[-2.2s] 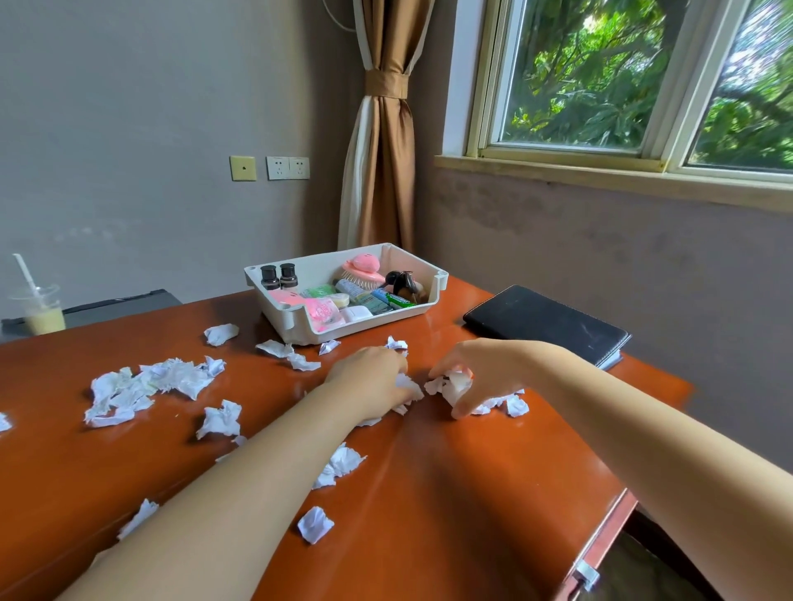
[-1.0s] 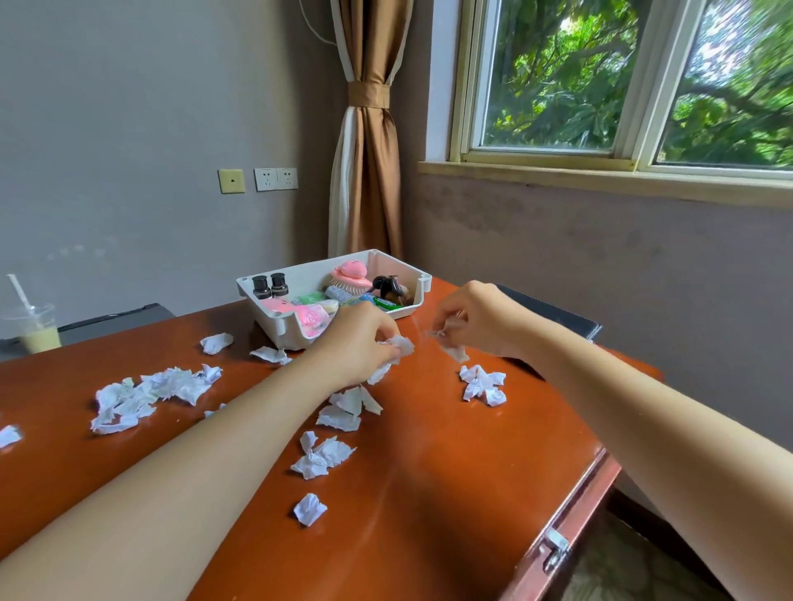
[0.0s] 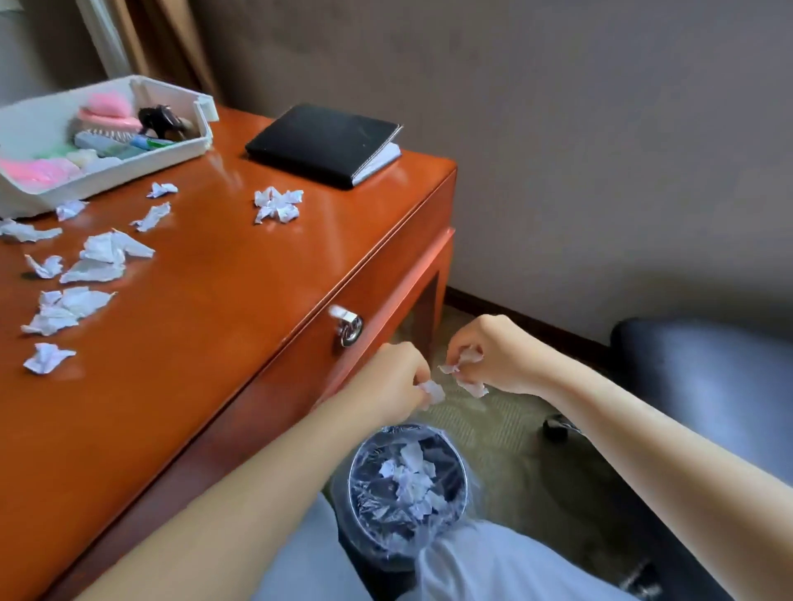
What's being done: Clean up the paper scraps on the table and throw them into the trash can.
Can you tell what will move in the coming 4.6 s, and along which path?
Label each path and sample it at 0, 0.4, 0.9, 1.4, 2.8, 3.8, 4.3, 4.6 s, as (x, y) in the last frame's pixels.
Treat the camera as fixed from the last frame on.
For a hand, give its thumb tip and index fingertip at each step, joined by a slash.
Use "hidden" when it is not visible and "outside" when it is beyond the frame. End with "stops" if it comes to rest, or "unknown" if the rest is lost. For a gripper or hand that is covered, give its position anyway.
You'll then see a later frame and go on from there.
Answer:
small bunch of white paper scraps: (430, 393) (407, 435) (408, 453) hidden hidden hidden hidden hidden
small bunch of white paper scraps: (467, 373) (430, 436) (424, 452) hidden hidden hidden hidden hidden
handful of torn white paper: (105, 257) (105, 257) (105, 257) (105, 257) (105, 257) outside outside outside
left hand: (428, 391)/(410, 403) (398, 436)/(391, 434) (406, 459)/(405, 454) (423, 422)/(423, 408) (88, 316)/(28, 240) outside outside outside
right hand: (471, 372)/(458, 378) (437, 432)/(426, 438) (429, 453)/(420, 447) (441, 400)/(430, 393) (216, 221)/(237, 186) outside outside outside

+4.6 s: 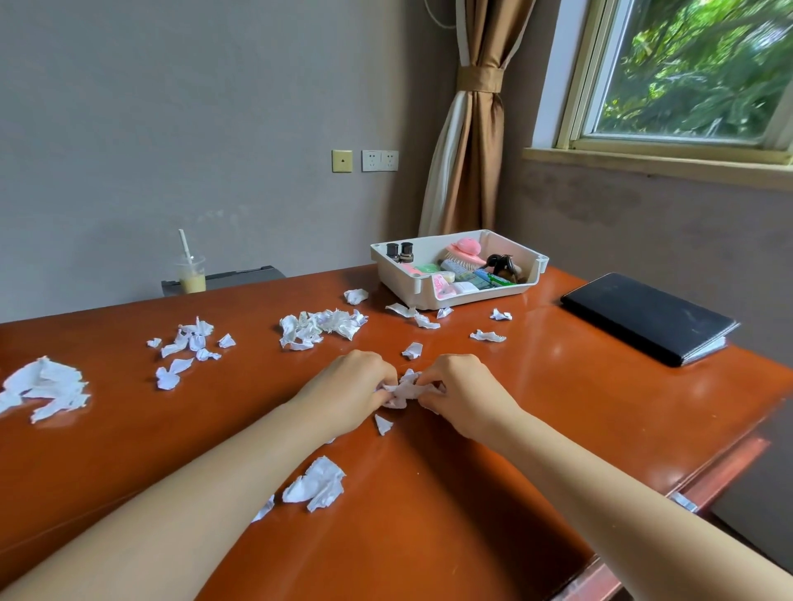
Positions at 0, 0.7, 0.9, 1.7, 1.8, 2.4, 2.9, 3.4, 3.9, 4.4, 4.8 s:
handful of torn white paper: (405, 390) (423, 360) (452, 353) outside outside outside outside hidden hidden hidden hidden
left hand: (394, 383)/(398, 385) (412, 349)/(413, 359) (441, 344)/(444, 355) (780, 521)/(773, 543) (772, 553)/(780, 584) outside outside outside outside/(778, 590) (519, 511)/(519, 466) (337, 499)/(312, 419)
right hand: (421, 388)/(410, 377) (457, 345)/(449, 349) (498, 338)/(497, 345) outside outside outside outside outside outside/(758, 547) (555, 491)/(524, 456) (407, 509)/(408, 456)

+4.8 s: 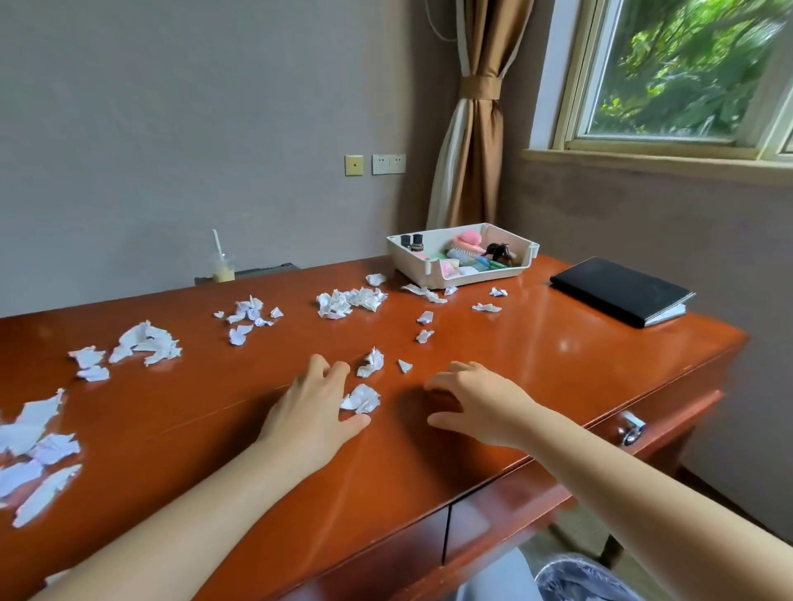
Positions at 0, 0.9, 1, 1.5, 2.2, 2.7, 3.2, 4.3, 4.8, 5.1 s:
bunch of crumpled white paper scraps: (351, 301) (351, 301) (351, 301) (359, 306) (375, 320) (374, 325) stops
left hand: (375, 404)/(354, 354) (370, 328)/(344, 298) (369, 323)/(341, 293) (367, 307)/(340, 283) (357, 310)/(356, 303) (370, 314)/(350, 299) (365, 315)/(359, 304) (361, 316)/(364, 307) (367, 305)/(369, 302) (354, 306)/(364, 305)
right hand: (424, 413)/(423, 384) (407, 325)/(417, 304) (412, 320)/(429, 294) (436, 299)/(471, 284) (387, 320)/(391, 296) (382, 327)/(386, 309) (377, 319)/(377, 322) (366, 321)/(365, 325) (383, 309)/(386, 318) (394, 312)/(396, 320)

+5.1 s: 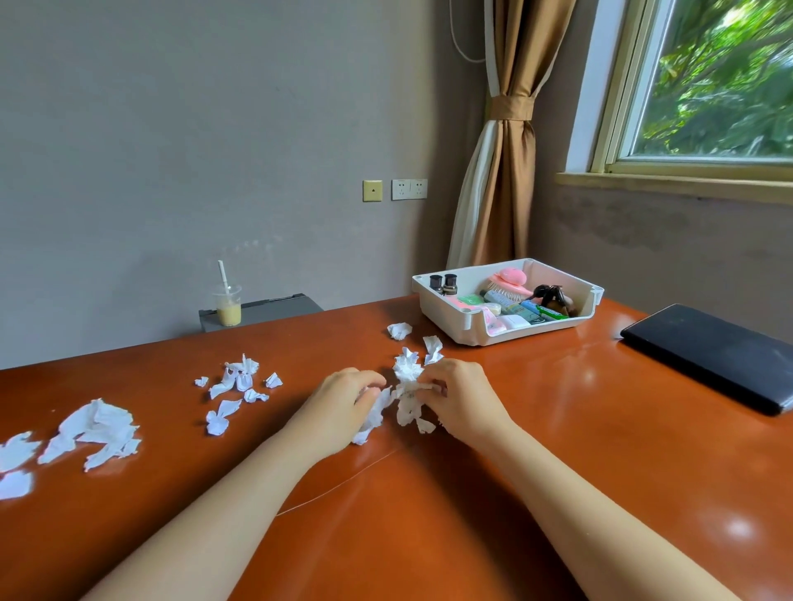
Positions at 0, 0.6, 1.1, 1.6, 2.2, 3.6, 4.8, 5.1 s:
bunch of crumpled white paper scraps: (396, 403) (397, 418) (411, 393) (567, 393) outside outside hidden hidden
left hand: (375, 380)/(388, 376) (384, 429)/(392, 392) (388, 398)/(393, 400) (547, 394)/(550, 399) outside outside (475, 543)/(480, 512) (363, 460)/(361, 441)
right hand: (427, 386)/(431, 398) (433, 397)/(431, 404) (450, 373)/(441, 375) (604, 367)/(594, 362) outside outside (534, 516)/(525, 488) (439, 458)/(457, 436)

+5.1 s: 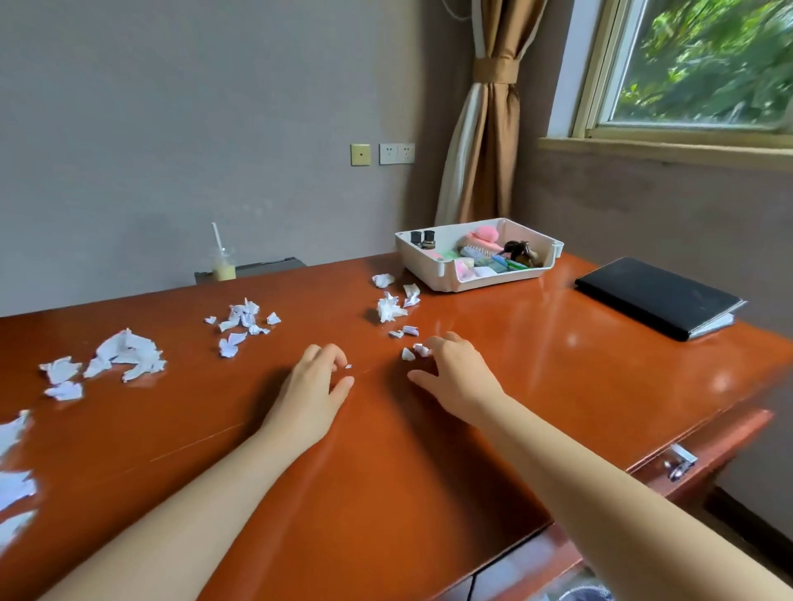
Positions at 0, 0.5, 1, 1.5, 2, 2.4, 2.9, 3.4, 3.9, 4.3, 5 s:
wad of white paper scraps: (392, 307) (392, 307) (389, 307) (396, 305) (374, 318) (355, 336) (346, 355) (346, 348) (342, 347) (374, 316) (709, 451)
small white paper scrap: hidden hidden hidden hidden (388, 310) (371, 331) (360, 337) (357, 337) (382, 332) (422, 317) (720, 431)
left hand: (349, 370)/(348, 357) (377, 338)/(364, 312) (386, 277)/(377, 263) (400, 287)/(401, 280) (374, 307)/(378, 296) (353, 316)/(359, 303) (356, 364)/(344, 321) (357, 348)/(348, 335) (350, 343)/(342, 335) (393, 318)/(380, 327) (757, 476)/(698, 490)
right hand: (410, 369)/(425, 355) (406, 335)/(400, 332) (389, 311)/(403, 275) (392, 306)/(394, 296) (395, 311)/(390, 306) (383, 312)/(381, 304) (357, 331)/(371, 316) (355, 332)/(355, 337) (389, 325)/(388, 327) (424, 313)/(428, 320) (735, 432)/(728, 434)

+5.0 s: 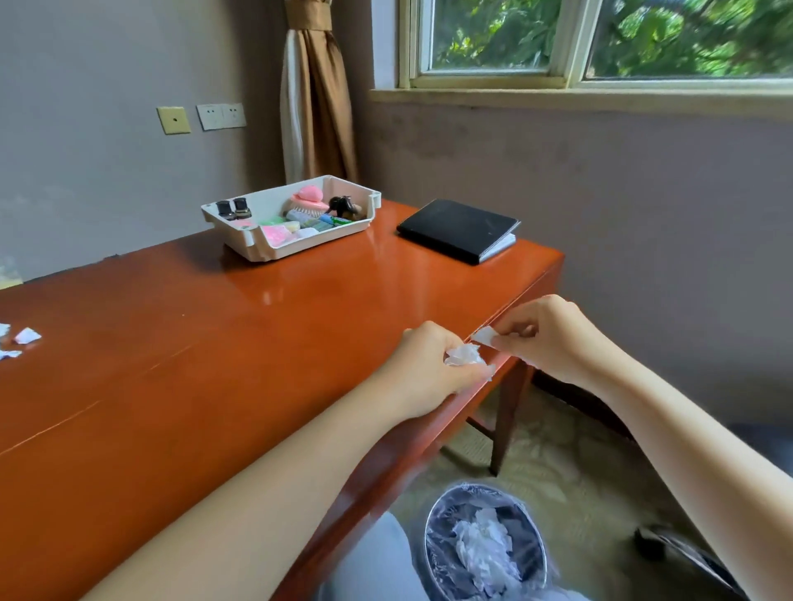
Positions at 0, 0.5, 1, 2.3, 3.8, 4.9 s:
wad of white paper scraps: (466, 356) (519, 460) (503, 498) hidden hidden hidden
small white paper scrap: (484, 336) (533, 458) (513, 514) hidden hidden hidden
left hand: (494, 367)/(457, 391) (534, 473)/(508, 479) (506, 503)/(494, 506) (501, 414)/(487, 407) unknown
right hand: (489, 334)/(487, 337) (542, 459)/(545, 468) (521, 518)/(520, 525) (510, 390)/(505, 387) outside outside

